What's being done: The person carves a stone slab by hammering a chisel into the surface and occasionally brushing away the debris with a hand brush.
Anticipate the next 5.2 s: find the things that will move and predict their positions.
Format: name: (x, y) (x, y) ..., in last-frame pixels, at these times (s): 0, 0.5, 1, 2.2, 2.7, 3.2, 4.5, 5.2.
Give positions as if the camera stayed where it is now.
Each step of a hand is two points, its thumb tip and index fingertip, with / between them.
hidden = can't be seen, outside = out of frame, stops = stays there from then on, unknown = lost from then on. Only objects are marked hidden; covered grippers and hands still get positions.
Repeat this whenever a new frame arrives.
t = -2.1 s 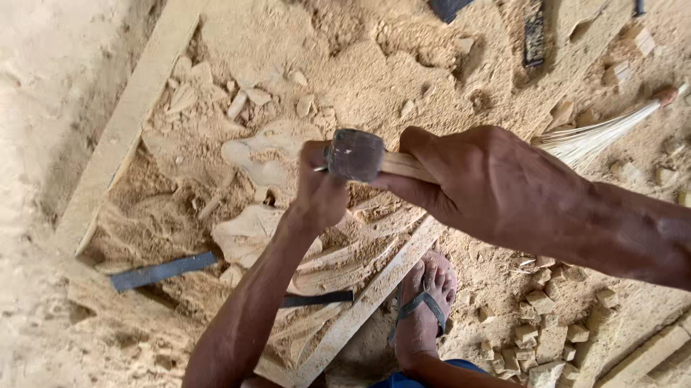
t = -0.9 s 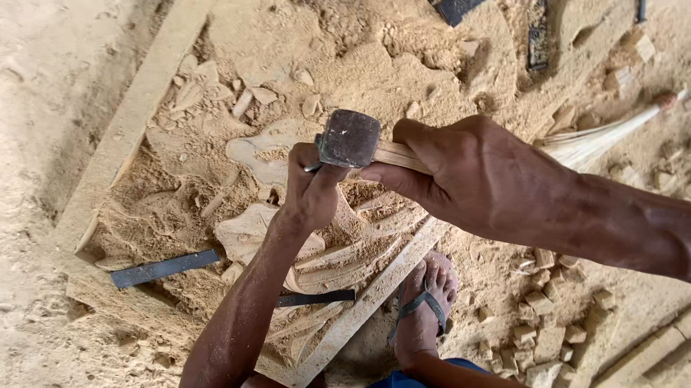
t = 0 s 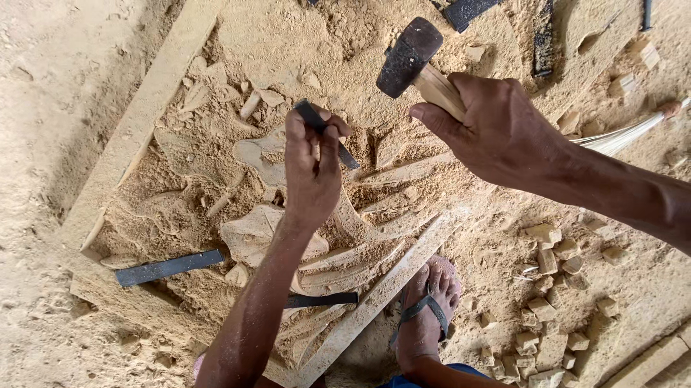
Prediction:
hammer with wooden handle: (421, 71) (388, 51) (315, 42) (305, 47) (318, 48) (308, 34) hidden (340, 46)
narrow flat chisel: (326, 134) (322, 116) (334, 125) (334, 129) (340, 125) (334, 116) (355, 115) (352, 123)
left hand: (325, 130)/(331, 124) (334, 123)/(332, 110) (340, 124)/(339, 112) (340, 124)/(336, 115) (349, 125)/(339, 111) (343, 116)/(338, 104) (362, 116)/(358, 99) (362, 120)/(356, 110)
right hand: (419, 114)/(445, 121) (391, 83)/(426, 105) (322, 56)/(358, 84) (316, 67)/(358, 88) (327, 71)/(386, 102) (324, 40)/(356, 66) unknown

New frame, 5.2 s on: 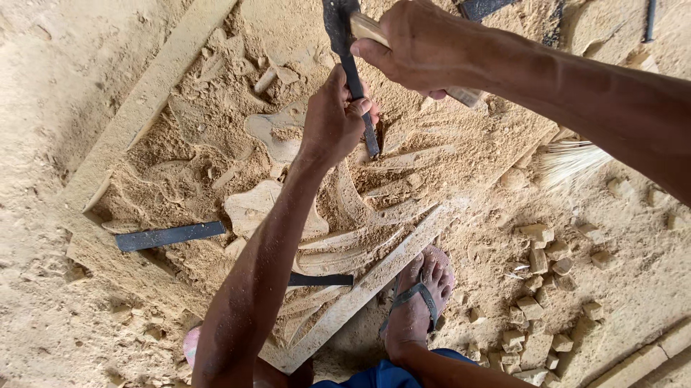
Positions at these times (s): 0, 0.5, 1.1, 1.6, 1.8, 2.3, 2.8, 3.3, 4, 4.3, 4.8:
hammer with wooden handle: (356, 24) (350, 36) (316, 51) (274, 70) (262, 78) (180, 94) (185, 119) (168, 124) (42, 192) (114, 160) (178, 140)
narrow flat chisel: (360, 105) (354, 101) (342, 102) (344, 109) (343, 108) (335, 96) (350, 112) (328, 116) (297, 133) (313, 141) (309, 130)
left hand: (370, 103)/(365, 92) (361, 104)/(356, 95) (351, 100)/(347, 100) (351, 108)/(345, 98) (351, 107)/(346, 99) (349, 98)/(346, 91) (358, 108)/(354, 100) (333, 111)/(323, 99) (304, 130)/(300, 123) (315, 143)/(307, 134) (315, 133)/(308, 125)
right hand: (359, 52)/(396, 72) (361, 39)/(381, 21) (357, 41)/(394, 73) (332, 58)/(351, 33) (334, 61)/(333, 16) (330, 37)/(379, 74) (340, 60)/(387, 89) (294, 76)/(347, 97) (281, 103)/(323, 115) (296, 104)/(329, 117) (317, 105)/(357, 109)

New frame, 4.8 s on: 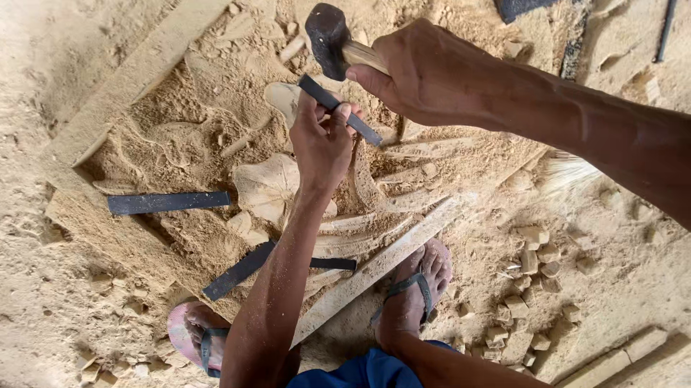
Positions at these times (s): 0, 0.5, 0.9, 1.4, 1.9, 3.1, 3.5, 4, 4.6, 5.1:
hammer with wooden handle: (343, 47) (391, 75) (502, 33) outside outside (625, 354) (625, 354) (625, 354) (625, 354) (412, 318)
narrow flat chisel: (340, 110) (344, 113) (360, 99) (339, 112) (310, 137) (85, 178) (176, 170) (203, 167) (176, 130) (162, 152)
straw hand brush: (572, 170) (572, 170) (572, 170) (572, 170) (572, 170) (662, 110) (461, 183) (473, 161) (604, 64) (604, 64)
left hand: (346, 114)/(340, 105) (349, 101)/(346, 99) (370, 96)/(364, 83) (348, 108)/(343, 102) (319, 133)/(319, 135) (119, 163)/(139, 190) (197, 158)/(216, 189) (219, 157)/(234, 192) (176, 174)/(166, 151) (264, 237)/(257, 210)
right hand: (359, 83)/(398, 92) (371, 92)/(408, 114) (409, 76)/(438, 91) (445, 88)/(480, 113) (497, 144)/(504, 181) outside/(686, 140) (432, 189)/(429, 194) (473, 170)/(457, 167) (475, 259)/(487, 258) (454, 241)/(439, 236)

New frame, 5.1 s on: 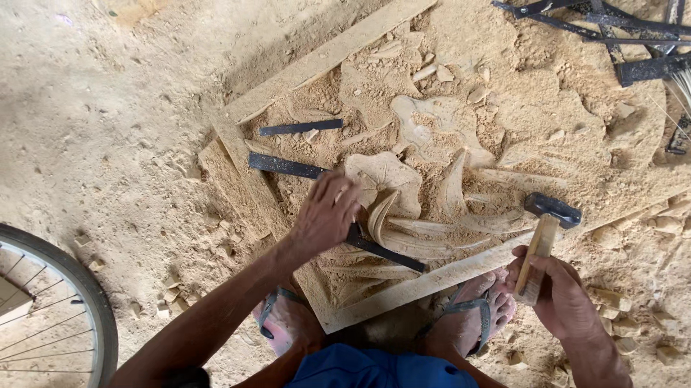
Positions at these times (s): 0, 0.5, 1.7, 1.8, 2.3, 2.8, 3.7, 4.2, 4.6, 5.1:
hammer with wooden handle: (545, 233) (594, 219) (580, 206) (584, 204) (625, 181) outside (656, 194) (636, 236) (611, 217) (605, 209)
long curved chisel: (383, 253) (411, 264) (464, 234) (465, 234) (474, 253) (510, 244) (482, 207) stops
left hand: (360, 213)/(359, 190) (414, 269)/(417, 251) (519, 266)/(512, 261) (514, 262)/(505, 257) (536, 296)/(511, 276) (583, 291)/(553, 270) (527, 223)/(498, 235) (516, 216)/(498, 230) (522, 214)/(498, 233) (526, 210)/(502, 229)
right hand: (532, 264)/(515, 259) (531, 238)/(516, 239) (551, 233)/(532, 240) (550, 232)/(533, 239) (539, 230)/(537, 244) (595, 285)/(611, 274) (553, 291)/(545, 301) (551, 328)/(569, 309) (544, 315)/(553, 307) (542, 309)/(554, 305)

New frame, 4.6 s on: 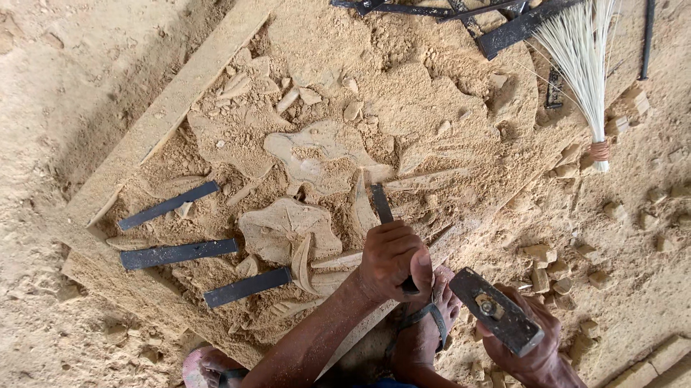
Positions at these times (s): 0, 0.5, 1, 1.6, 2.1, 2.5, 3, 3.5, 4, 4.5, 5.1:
hammer with wooden handle: (497, 313) (492, 306) (486, 381) (487, 375) (450, 362) (454, 353) (440, 369) (431, 322) (450, 331) (486, 367) (448, 299)
long curved chisel: (393, 237) (393, 234) (394, 234) (392, 227) (391, 247) (385, 241) (387, 236) (389, 233) (404, 239) (407, 232) (399, 224)
left hand: (425, 256)/(410, 278) (427, 255)/(413, 273) (428, 253)/(415, 266) (435, 261)/(419, 259) (421, 293)/(407, 293) (404, 263)/(393, 280) (406, 258)/(396, 271) (425, 257)/(412, 269) (440, 257)/(439, 269) (439, 252)/(428, 262) (451, 260)/(425, 273)
right hand: (484, 320)/(490, 305) (481, 313)/(490, 304) (479, 345)/(487, 362) (466, 324)/(477, 338) (457, 352)/(467, 357) (460, 327)/(460, 343) (458, 384)/(458, 358) (452, 307)/(457, 322) (469, 315)/(473, 336) (478, 330)/(477, 339) (448, 327)/(453, 307)

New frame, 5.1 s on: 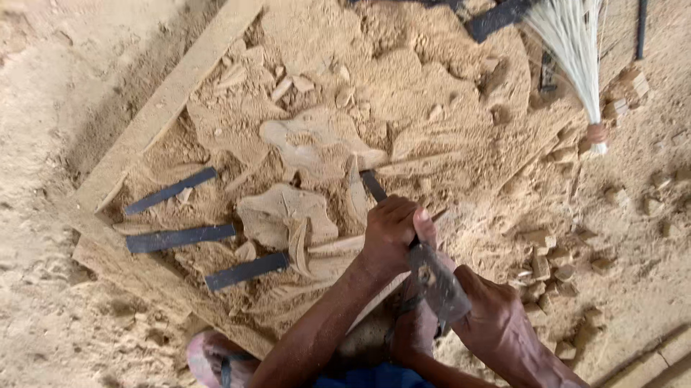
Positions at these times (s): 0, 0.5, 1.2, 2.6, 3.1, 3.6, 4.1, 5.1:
hammer with wooden handle: (438, 282) (444, 356) (424, 310) (437, 286) (507, 239) (495, 232) (441, 213) (485, 218)
narrow flat chisel: (171, 191) (171, 191) (171, 191) (171, 191) (171, 191) (171, 191) (174, 193) outside
long curved chisel: (389, 208) (384, 220) (382, 227) (386, 212) (398, 262) (164, 257) (139, 248) (292, 120)
left hand: (438, 240)/(415, 256) (416, 246)/(402, 249) (404, 240)/(401, 260) (422, 224)/(409, 240) (421, 254)/(411, 272) (236, 234)/(211, 220) (179, 236)/(172, 191) (226, 56)/(240, 56)
right hand: (439, 311)/(444, 290) (453, 335)/(454, 338) (424, 304)/(446, 319) (442, 294)/(458, 301) (480, 267)/(486, 293) (477, 258)/(492, 276) (438, 240)/(439, 240) (484, 250)/(502, 262)

